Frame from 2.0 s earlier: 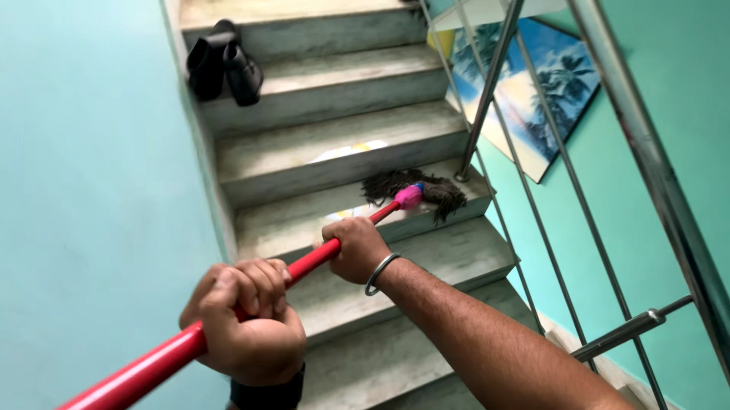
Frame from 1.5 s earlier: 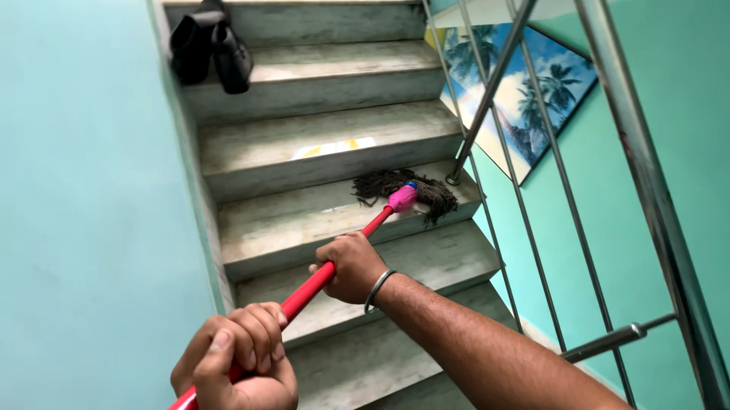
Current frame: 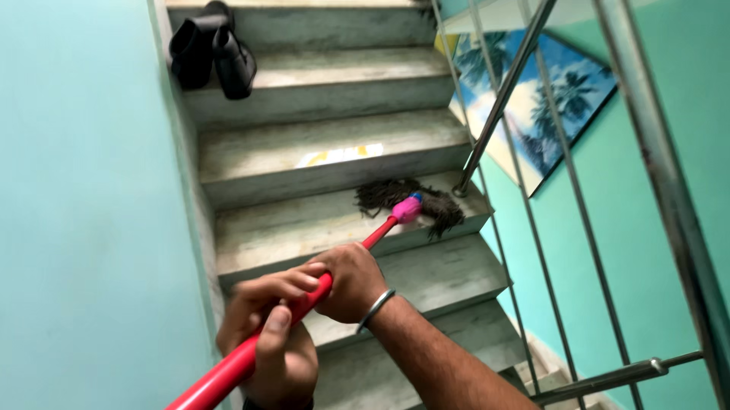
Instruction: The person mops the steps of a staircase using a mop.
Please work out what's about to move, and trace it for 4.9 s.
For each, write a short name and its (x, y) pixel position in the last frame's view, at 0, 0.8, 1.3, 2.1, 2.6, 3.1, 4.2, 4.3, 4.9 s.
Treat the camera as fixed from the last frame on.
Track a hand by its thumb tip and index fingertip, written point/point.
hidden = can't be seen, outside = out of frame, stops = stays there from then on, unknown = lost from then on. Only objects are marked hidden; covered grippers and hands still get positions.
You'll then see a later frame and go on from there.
red-handled string mop: (319, 287) (400, 288) (370, 262) (311, 260) (319, 253) (316, 252) (353, 261) (350, 260) (335, 257)
left hand: (281, 312)/(291, 298) (418, 323)/(405, 331) (356, 281)/(361, 295) (254, 266)/(254, 294) (265, 259)/(269, 285) (264, 257)/(268, 282) (316, 277)/(313, 301) (322, 271)/(320, 292) (292, 265)/(296, 286)
right hand: (305, 288)/(312, 284) (374, 280)/(394, 287) (352, 256)/(374, 261) (305, 261)/(322, 265) (312, 256)/(328, 259) (315, 258)/(330, 257) (340, 259)/(361, 262) (337, 258)/(356, 260) (333, 262)/(345, 261)

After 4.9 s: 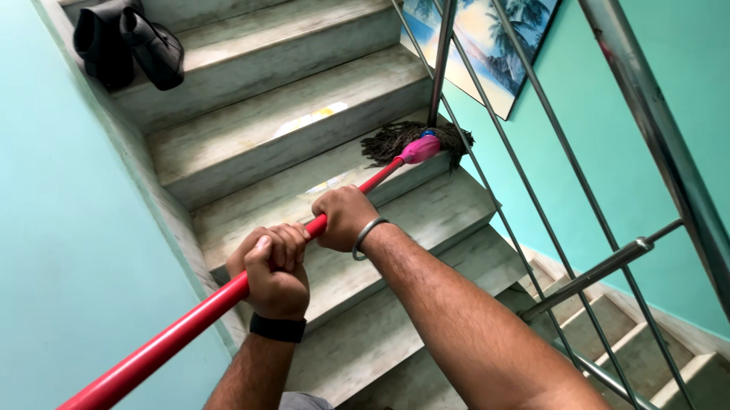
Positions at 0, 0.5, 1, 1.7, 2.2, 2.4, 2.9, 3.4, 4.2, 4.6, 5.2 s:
red-handled string mop: (316, 225) (309, 232) (315, 228) (337, 231) (329, 227) (332, 227) (317, 223) (277, 226) (297, 219) (326, 227) (194, 233)
left hand: (266, 242)/(276, 262) (245, 245)/(259, 265) (261, 245)/(272, 265) (297, 252)/(303, 274) (286, 241)/(295, 264) (283, 246)/(291, 269) (255, 236)/(266, 264) (195, 235)/(217, 286) (246, 238)/(251, 270) (296, 246)/(307, 262) (43, 232)/(64, 284)
right hand: (318, 231)/(331, 228) (309, 231)/(322, 233) (319, 232)/(329, 230) (330, 232)/(352, 230) (323, 225)/(341, 226) (324, 226)/(344, 226) (315, 223)/(325, 223) (270, 221)/(287, 229) (288, 219)/(311, 223) (315, 224)/(335, 224) (192, 224)/(211, 234)

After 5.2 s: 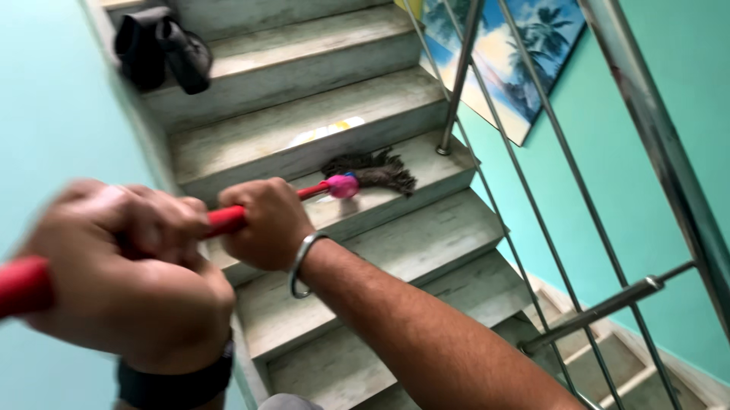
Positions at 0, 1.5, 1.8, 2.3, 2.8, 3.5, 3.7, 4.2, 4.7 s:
red-handled string mop: (228, 220) (273, 217) (282, 220) (326, 230) (342, 228) (353, 231) (356, 238) (368, 260) (320, 330)
left hand: (115, 202)/(127, 246) (215, 216)/(226, 235) (229, 225)/(235, 249) (287, 240)/(298, 252) (317, 244)/(330, 254) (332, 250)/(344, 257) (330, 253)/(343, 260) (344, 278)/(359, 287) (292, 403)/outside
right hand: (224, 215)/(240, 226) (256, 218)/(278, 226) (268, 219)/(290, 225) (313, 231)/(331, 231) (328, 226)/(347, 226) (340, 234)/(361, 233) (345, 241)/(365, 240) (351, 258)/(377, 257) (297, 317)/(324, 315)

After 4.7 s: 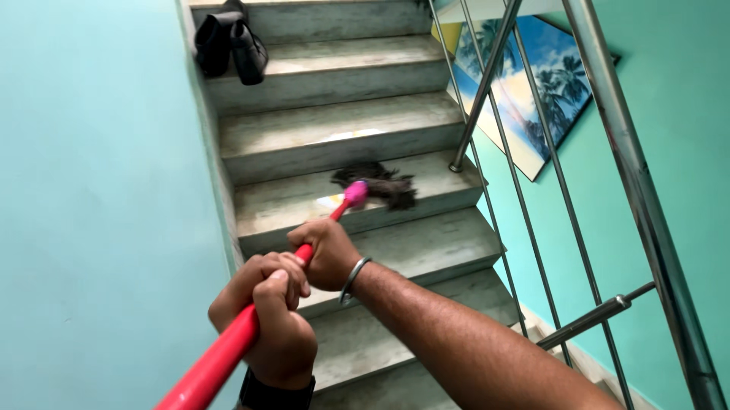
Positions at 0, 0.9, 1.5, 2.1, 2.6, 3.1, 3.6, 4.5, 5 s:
red-handled string mop: (303, 253) (266, 282) (230, 303) (149, 379) (171, 404) (188, 375) (283, 286) (373, 253) (395, 285)
left hand: (275, 276)/(293, 292) (235, 320)/(255, 318) (226, 341)/(236, 347) outside outside outside (245, 315)/(252, 335) (352, 265)/(352, 277) (383, 295)/(388, 308)
right hand: (286, 254)/(309, 256) (254, 293)/(272, 287) (221, 311)/(240, 302) (165, 371)/(187, 360) (175, 390)/(195, 374) (193, 366)/(210, 358) (285, 285)/(295, 287) (366, 255)/(379, 256) (381, 290)/(395, 289)

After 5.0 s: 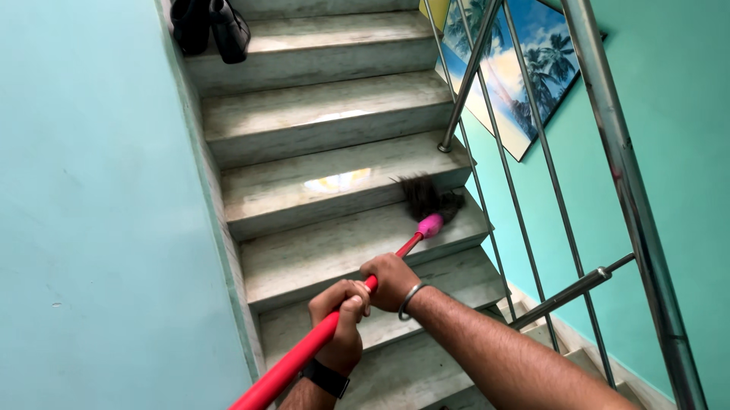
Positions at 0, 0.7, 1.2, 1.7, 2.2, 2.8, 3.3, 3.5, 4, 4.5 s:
red-handled string mop: (371, 284) (387, 272) (352, 283) (246, 323) (335, 280) (396, 256) (369, 269) (321, 273) (200, 341) (169, 382)
left hand: (356, 297)/(361, 311) (367, 277)/(379, 287) (319, 288)/(334, 295) (194, 366)/(192, 385) (314, 286)/(324, 295) (394, 269)/(401, 275) (352, 287)/(363, 297) (291, 288)/(308, 297) (127, 370)/(150, 379) (65, 407)/outside
right hand: (358, 287)/(373, 286) (377, 278)/(389, 276) (345, 287)/(361, 285) (245, 324)/(263, 317) (325, 288)/(335, 281) (388, 262)/(395, 264) (356, 269)/(372, 270) (303, 270)/(323, 274) (179, 352)/(203, 343) (148, 405)/(147, 393)

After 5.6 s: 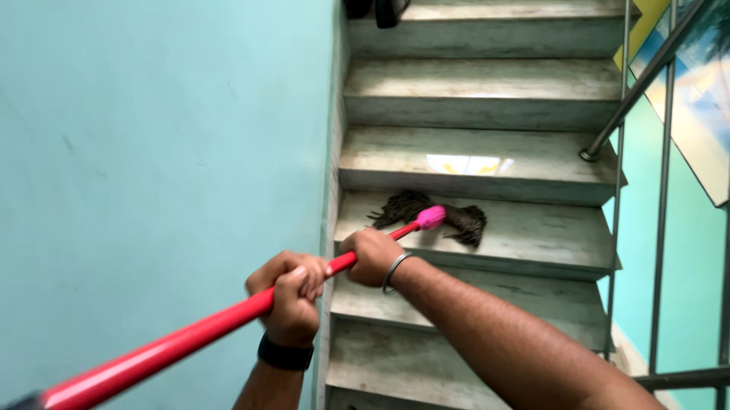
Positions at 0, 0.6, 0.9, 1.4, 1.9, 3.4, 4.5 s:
red-handled string mop: (342, 262) (423, 242) (437, 245) (383, 254) (285, 273) (424, 246) (414, 167)
left hand: (297, 269)/(302, 290) (389, 239)/(394, 253) (404, 240)/(406, 255) (328, 246)/(330, 264) (215, 297)/(216, 324) (386, 243)/(390, 255) (315, 133)/(307, 159)
right hand: (352, 265)/(353, 265) (432, 246)/(431, 244) (442, 248)/(445, 249) (397, 254)/(401, 257) (296, 270)/(306, 267) (435, 251)/(431, 251) (431, 166)/(442, 179)

